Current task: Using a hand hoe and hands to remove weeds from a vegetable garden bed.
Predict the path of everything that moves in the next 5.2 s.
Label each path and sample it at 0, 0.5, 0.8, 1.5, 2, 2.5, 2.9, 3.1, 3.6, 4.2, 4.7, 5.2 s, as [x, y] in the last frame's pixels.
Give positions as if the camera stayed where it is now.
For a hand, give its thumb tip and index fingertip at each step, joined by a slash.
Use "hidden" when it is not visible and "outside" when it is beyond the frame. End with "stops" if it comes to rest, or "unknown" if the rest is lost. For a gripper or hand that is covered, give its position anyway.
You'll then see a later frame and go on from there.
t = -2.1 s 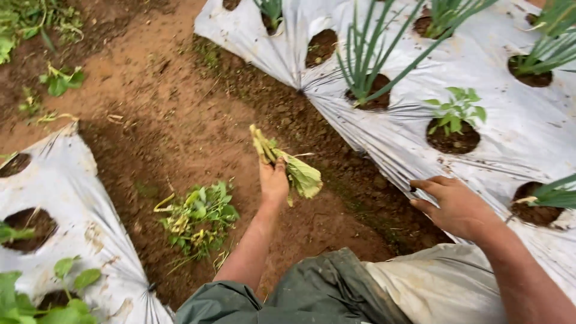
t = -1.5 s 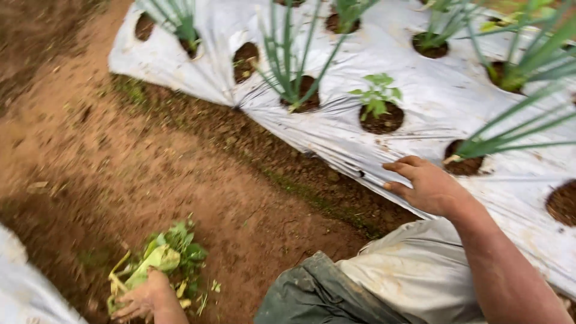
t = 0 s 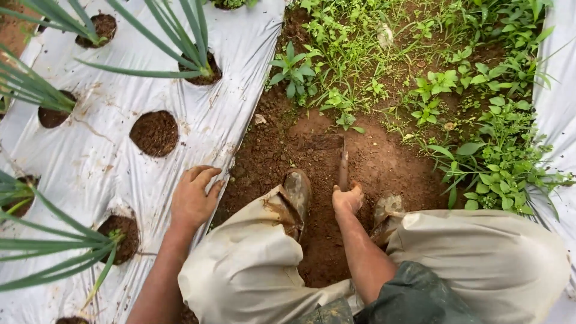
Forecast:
hand hoe with wooden handle: [343, 159] [341, 156] [359, 149] [377, 139] [361, 133] [373, 133] [370, 124] [362, 117] [369, 119] [381, 122] [377, 122] [381, 140]
small clump of green weeds and grass: [345, 117] [345, 117] [345, 117] [345, 117] [339, 119] [338, 119] [338, 115] [337, 114] [337, 116] [340, 116] [337, 123] [309, 145]
left hand: [221, 180]/[220, 171] [268, 94]/[268, 79] [271, 87]/[268, 75] stops
right hand: [336, 186]/[353, 184] [329, 172]/[338, 171] [344, 160]/[348, 164] [354, 142]/[361, 147] [346, 143]/[353, 145] [351, 139]/[357, 142] [349, 134]/[355, 135] [343, 128]/[349, 129] [351, 134]/[357, 136] [356, 130]/[363, 133] [354, 134]/[362, 136] [355, 145]/[363, 148]

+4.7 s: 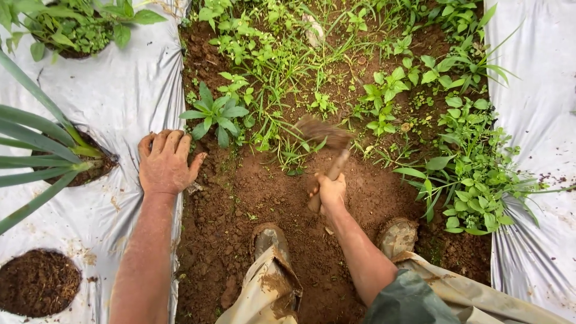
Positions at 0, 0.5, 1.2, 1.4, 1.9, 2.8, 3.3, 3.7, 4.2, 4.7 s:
hand hoe with wooden handle: [340, 157] [349, 176] [345, 155] [360, 158] [350, 149] [320, 141] [305, 124] [301, 124] [300, 125] [286, 121]
small clump of green weeds and grass: [292, 156] [260, 177] stops
right hand: [318, 176]/[326, 176] [322, 187]/[331, 188] [324, 172]/[334, 171] [332, 166]/[341, 167] [326, 164]/[334, 164] [299, 161]/[307, 157] [286, 142]/[294, 140] [285, 143]/[293, 140] [279, 141]/[288, 139] [266, 135]/[276, 133]

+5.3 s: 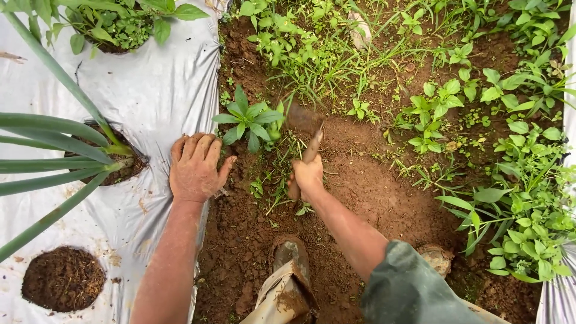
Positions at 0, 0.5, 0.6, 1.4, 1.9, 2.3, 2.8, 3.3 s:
hand hoe with wooden handle: [313, 141] [314, 157] [316, 161] [319, 167] [311, 166] [372, 152] [401, 145] [399, 142]
small clump of green weeds and grass: [280, 176] [280, 176] [280, 176] [280, 176] [280, 176] [280, 176] [309, 185] [303, 193]
left hand: [232, 155]/[219, 142] [233, 154]/[219, 142] [232, 153]/[219, 141] [232, 153]/[219, 142] [233, 153]/[220, 143] [265, 165]/[253, 148] [323, 180]/[304, 138] [322, 211]/[332, 206]
right hand: [295, 166]/[303, 160] [294, 182]/[304, 174] [297, 184]/[307, 176] [298, 186]/[307, 183] [295, 189]/[302, 182] [355, 187]/[366, 177] [412, 184]/[421, 165] [408, 183]/[417, 165]

